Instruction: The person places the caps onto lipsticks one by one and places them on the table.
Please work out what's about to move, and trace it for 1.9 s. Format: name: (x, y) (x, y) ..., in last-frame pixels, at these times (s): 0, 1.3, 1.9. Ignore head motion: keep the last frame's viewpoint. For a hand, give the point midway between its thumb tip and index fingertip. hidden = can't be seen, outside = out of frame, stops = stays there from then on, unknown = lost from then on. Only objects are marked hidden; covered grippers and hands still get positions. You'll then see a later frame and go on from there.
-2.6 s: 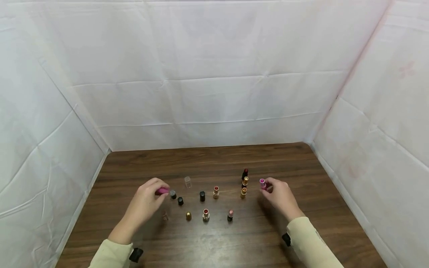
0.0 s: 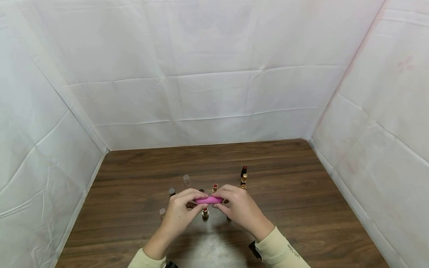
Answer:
pink lipstick cap: (203, 200) (202, 201) (171, 181)
pink lipstick tube: (217, 200) (216, 200) (182, 181)
left hand: (210, 199) (209, 198) (179, 179)
right hand: (214, 199) (213, 198) (228, 188)

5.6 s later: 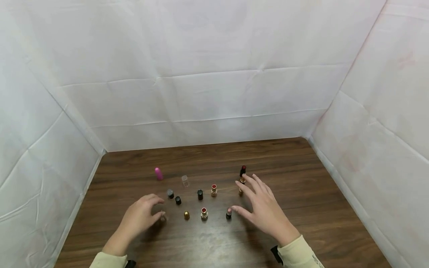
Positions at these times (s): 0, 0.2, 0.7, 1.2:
right hand: (235, 192) (236, 192) (232, 191) (222, 187)

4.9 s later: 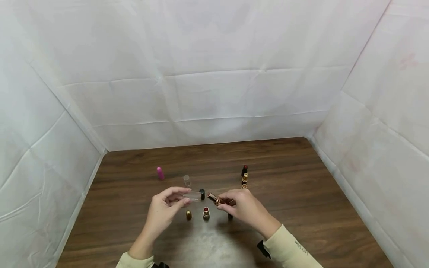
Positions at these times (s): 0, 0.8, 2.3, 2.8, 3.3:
clear lipstick cap: (191, 197) (203, 202) (203, 203) (198, 196) (176, 168)
rose-gold lipstick tube: (217, 199) (213, 203) (213, 204) (209, 197) (183, 171)
left hand: (192, 193) (204, 198) (205, 200) (199, 194) (183, 168)
right hand: (218, 201) (215, 202) (215, 203) (213, 197) (220, 188)

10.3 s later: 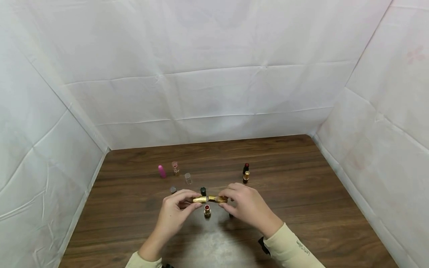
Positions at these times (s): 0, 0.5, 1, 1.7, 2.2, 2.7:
gold lipstick cap: (200, 199) (204, 203) (203, 202) (203, 202) (203, 201) (193, 173)
gold lipstick tube: (217, 199) (217, 203) (216, 201) (215, 202) (215, 201) (204, 175)
left hand: (204, 198) (208, 202) (208, 200) (208, 201) (209, 199) (198, 173)
right hand: (221, 199) (217, 202) (216, 202) (215, 202) (216, 201) (223, 185)

